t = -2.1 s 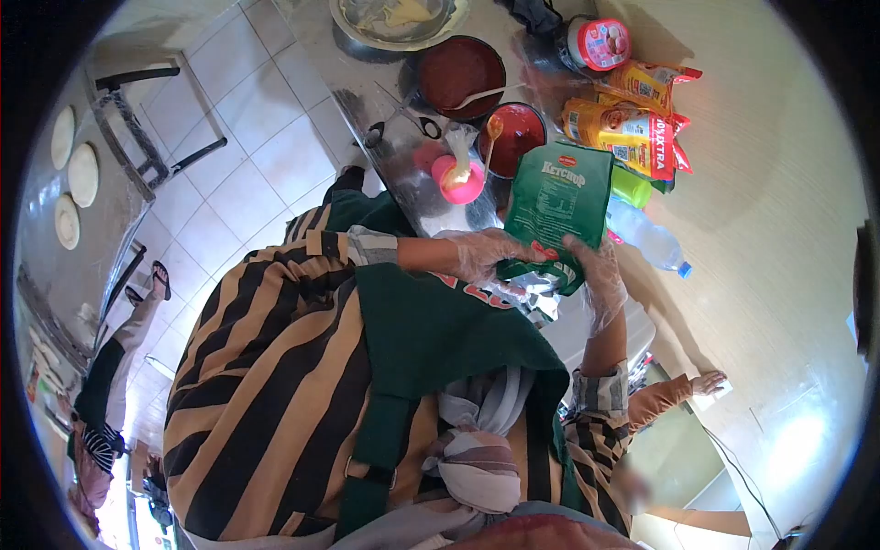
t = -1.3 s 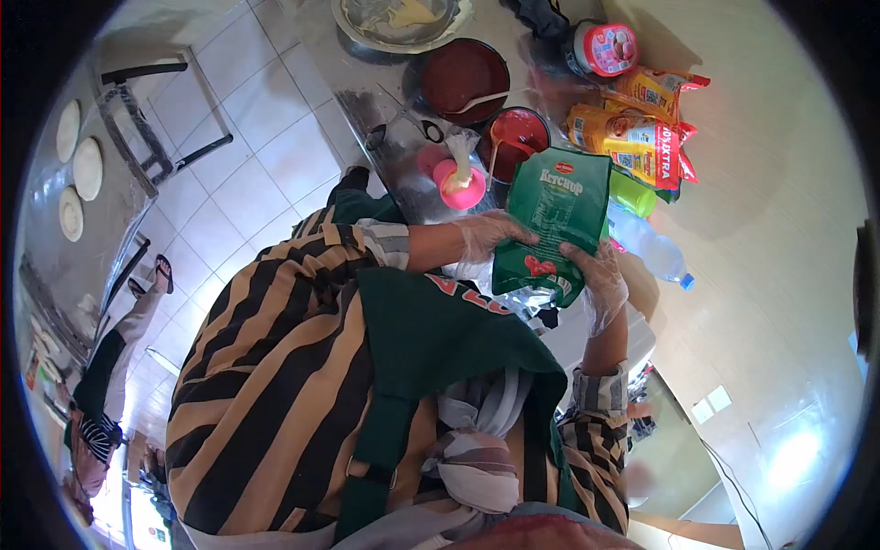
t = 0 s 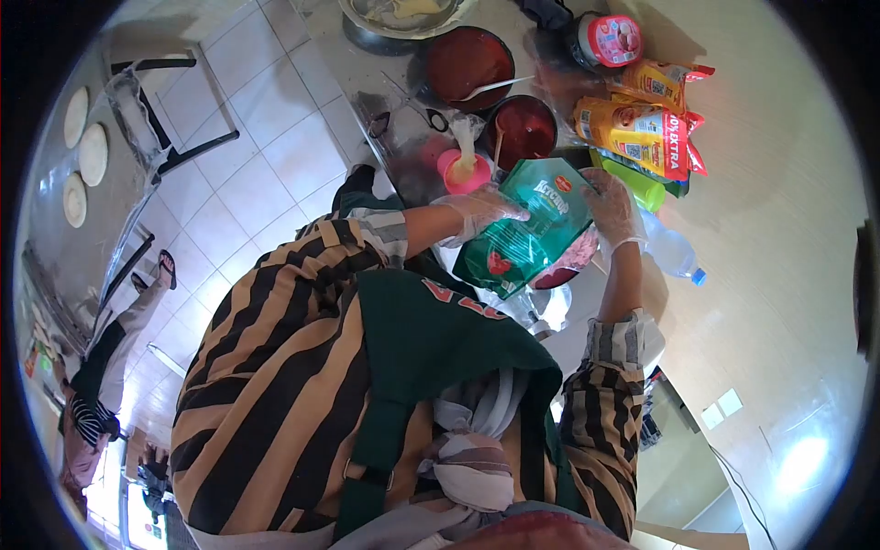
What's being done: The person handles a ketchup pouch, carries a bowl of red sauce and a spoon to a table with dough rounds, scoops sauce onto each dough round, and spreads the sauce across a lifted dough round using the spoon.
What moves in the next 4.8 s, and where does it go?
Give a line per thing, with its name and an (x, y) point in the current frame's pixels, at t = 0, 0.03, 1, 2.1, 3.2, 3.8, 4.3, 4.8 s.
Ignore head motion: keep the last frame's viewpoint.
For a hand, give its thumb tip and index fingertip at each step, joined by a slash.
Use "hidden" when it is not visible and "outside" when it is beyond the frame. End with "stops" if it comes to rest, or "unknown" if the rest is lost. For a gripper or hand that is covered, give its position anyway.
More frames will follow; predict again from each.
green ketchup pouch: (528, 227) (527, 227) (521, 231) (519, 275) (658, 242) (634, 125) (610, 117) (617, 118)
left hand: (528, 212)/(526, 208) (526, 214)/(522, 208) (521, 218)/(523, 218) (505, 277)/(509, 251) (575, 213)/(588, 193) (487, 154)/(491, 143) (500, 154)/(503, 143) (485, 140)/(490, 130)
right hand: (583, 187)/(583, 175) (582, 188)/(583, 177) (572, 179)/(567, 171) (561, 291)/(572, 282) (715, 304)/(715, 298) (671, 134)/(673, 140) (642, 124)/(649, 126) (649, 169)/(651, 167)

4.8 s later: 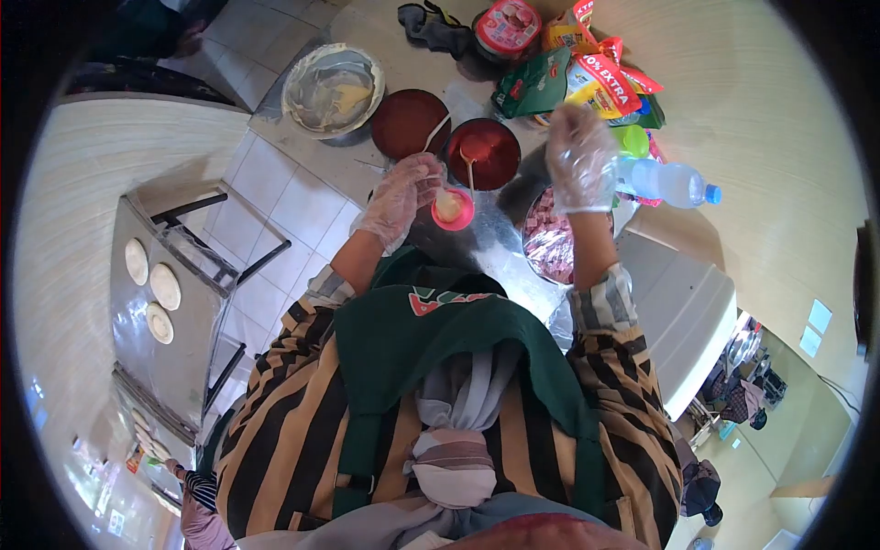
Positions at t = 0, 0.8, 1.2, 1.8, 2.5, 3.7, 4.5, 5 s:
black bowl of bright red sauce: (483, 154) (511, 138) (440, 284) (296, 483) (289, 527) (252, 536) (200, 513) (180, 499)
sauce-stained plastic spoon: (470, 170) (470, 170) (445, 309) (318, 488) (289, 534) (252, 544) (203, 522) (183, 501)
left hand: (422, 169)/(429, 158) (405, 203)/(410, 191) (379, 336)/(384, 274) (305, 514)/(288, 486) (301, 541)/(303, 535) (260, 547)/(261, 544) (207, 525)/(206, 520) (185, 510)/(182, 504)
right hand: (561, 110)/(569, 106) (547, 138)/(548, 131) (470, 236)/(467, 212) (277, 502)/(271, 496) (284, 538)/(282, 538) (249, 546)/(250, 548) (199, 523)/(200, 525) (177, 502)/(179, 502)

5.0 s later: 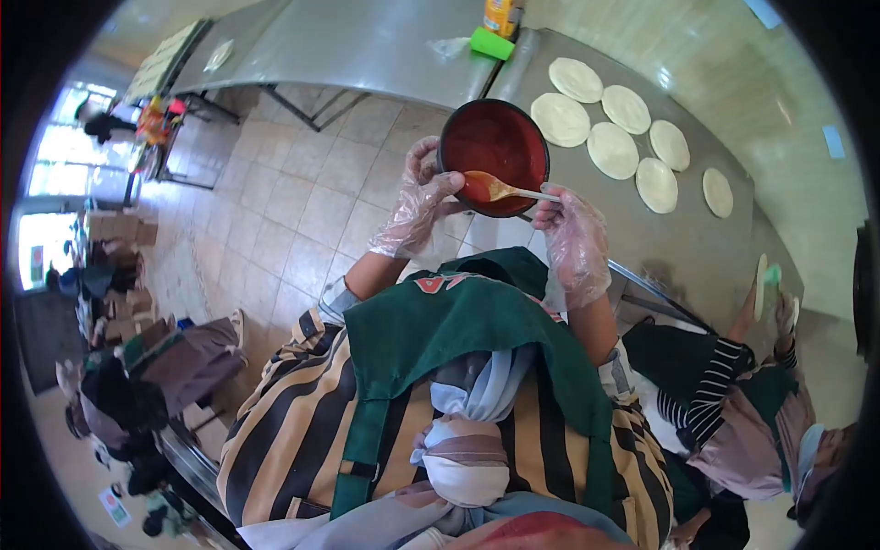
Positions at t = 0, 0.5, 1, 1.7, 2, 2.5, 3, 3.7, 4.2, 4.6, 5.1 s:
black bowl of bright red sauce: (494, 158) (474, 96) (505, 70) (540, 55) (536, 56) (524, 57) (502, 60) (547, 47) (553, 57) (553, 65) (552, 66)
sauce-stained plastic spoon: (512, 191) (584, 90) (560, 68) (566, 66) (559, 82) (577, 47) (585, 38) (575, 47) (562, 76) (589, 60) (650, 73)
left hand: (464, 178)/(438, 141) (448, 108)/(424, 95) (476, 76)/(454, 68) (515, 59)/(486, 45) (522, 61)/(489, 49) (509, 61)/(475, 56) (484, 64)/(452, 65) (523, 49)/(491, 38) (544, 71)/(505, 45) (538, 71)/(502, 57) (536, 71)/(500, 57)
right hand: (569, 195)/(549, 191) (605, 108)/(604, 99) (618, 85)/(613, 78) (606, 83)/(596, 70) (598, 86)/(586, 85) (627, 62)/(613, 59) (610, 55)/(607, 49) (610, 73)/(604, 55) (602, 85)/(587, 82) (636, 83)/(618, 78) (658, 87)/(654, 84)

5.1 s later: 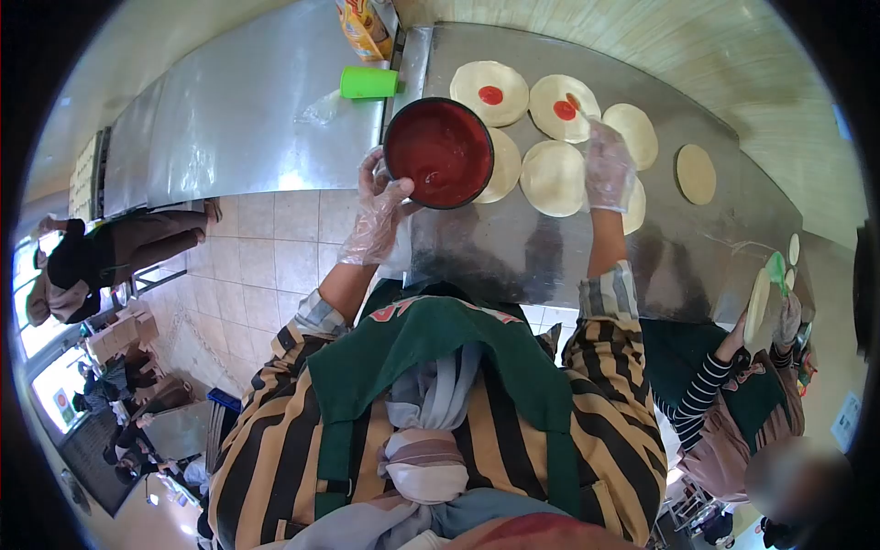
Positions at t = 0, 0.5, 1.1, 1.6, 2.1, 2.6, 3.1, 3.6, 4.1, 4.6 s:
black bowl of bright red sauce: (439, 153) (461, 145) (460, 146) (470, 161) (477, 156) (498, 166) (505, 161) (507, 155) (509, 163) (516, 164)
sauce-stained plastic spoon: (583, 113) (479, 196) (482, 191) (512, 167) (581, 186) (490, 210) (503, 208) (513, 204) (603, 181) (660, 218)
left hand: (411, 180)/(382, 149) (421, 177)/(394, 133) (438, 180)/(398, 132) (451, 190)/(415, 143) (453, 183)/(417, 142) (453, 195)/(433, 134) (456, 196)/(436, 123) (478, 203)/(439, 120) (478, 198)/(444, 138) (484, 194)/(450, 134)
right hand: (591, 133)/(588, 125) (521, 224)/(508, 207) (520, 212)/(512, 200) (568, 193)/(549, 184) (593, 217)/(590, 208) (530, 252)/(518, 230) (547, 253)/(539, 235) (549, 233)/(541, 223) (647, 233)/(632, 218) (672, 250)/(671, 244)

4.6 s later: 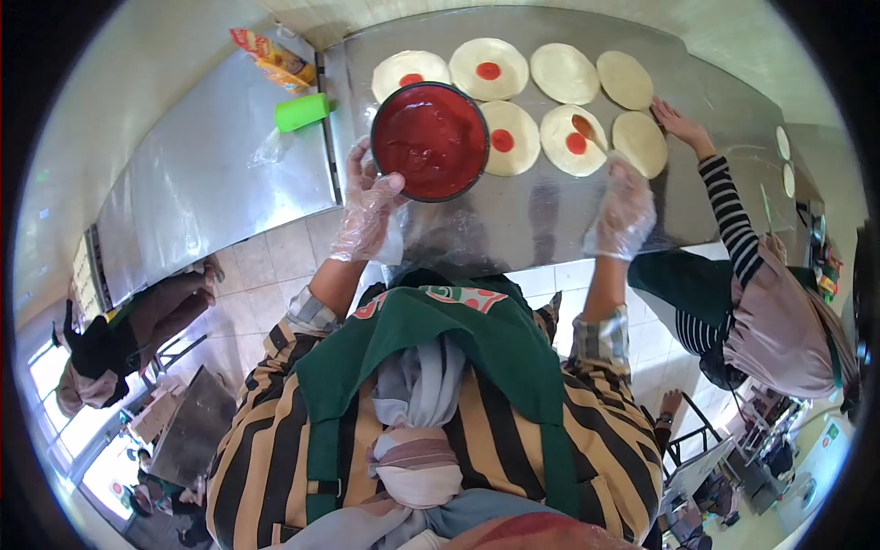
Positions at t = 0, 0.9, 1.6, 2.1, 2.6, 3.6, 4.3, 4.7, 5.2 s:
black bowl of bright red sauce: (429, 142) (414, 132) (415, 126) (392, 131) (367, 160) (350, 134) (407, 113) (411, 102) (430, 98)
sauce-stained plastic spoon: (597, 142) (446, 159) (489, 103) (565, 69) (356, 155) (382, 152) (443, 120) (443, 136) (462, 134)
left hand: (403, 177)/(370, 138) (390, 182)/(352, 128) (394, 163)/(358, 136) (371, 162)/(341, 146) (340, 208)/(315, 168) (341, 188)/(304, 147) (408, 169)/(344, 122) (418, 160)/(344, 112) (440, 152)/(363, 106)
right hand: (618, 168)/(619, 163) (495, 189)/(484, 172) (560, 124)/(540, 118) (571, 84)/(572, 81) (409, 180)/(382, 166) (437, 163)/(420, 152) (502, 142)/(490, 132) (505, 158)/(490, 145) (510, 144)/(497, 138)

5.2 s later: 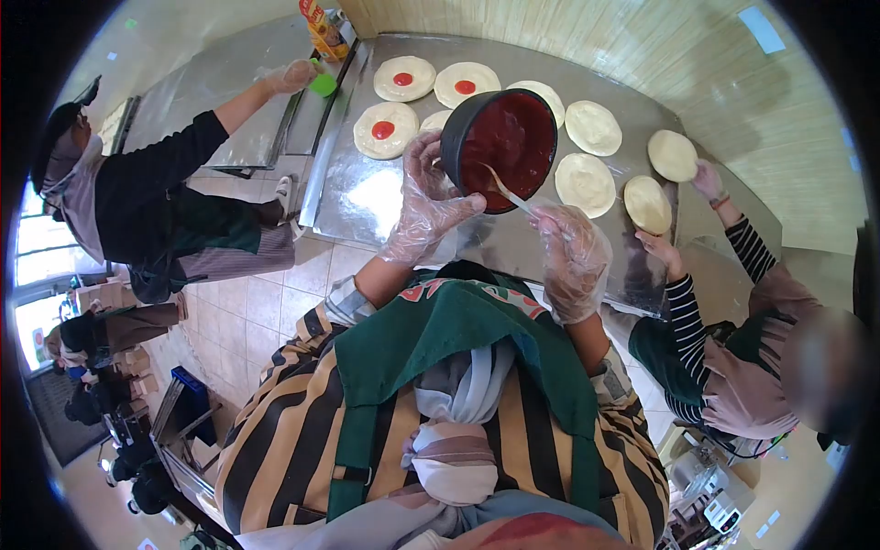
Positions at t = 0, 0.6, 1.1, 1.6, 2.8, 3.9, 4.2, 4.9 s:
black bowl of bright red sauce: (499, 151) (500, 158) (499, 157) (536, 174) (529, 157) (514, 141) (515, 134) (513, 142)
sauce-stained plastic spoon: (512, 195) (547, 170) (617, 188) (551, 173) (550, 190) (621, 125) (632, 127) (526, 192)
left hand: (487, 203)/(438, 129) (485, 192)/(448, 147) (482, 184)/(444, 149) (504, 207)/(477, 143) (505, 206)/(465, 126) (498, 162)/(461, 135) (497, 154)/(463, 126) (481, 182)/(459, 110)
right hand: (548, 222)/(539, 212) (599, 203)/(585, 193) (631, 210)/(630, 200) (577, 213)/(574, 196) (588, 219)/(586, 207) (626, 135)/(626, 133) (655, 146)/(648, 140) (558, 237)/(556, 219)

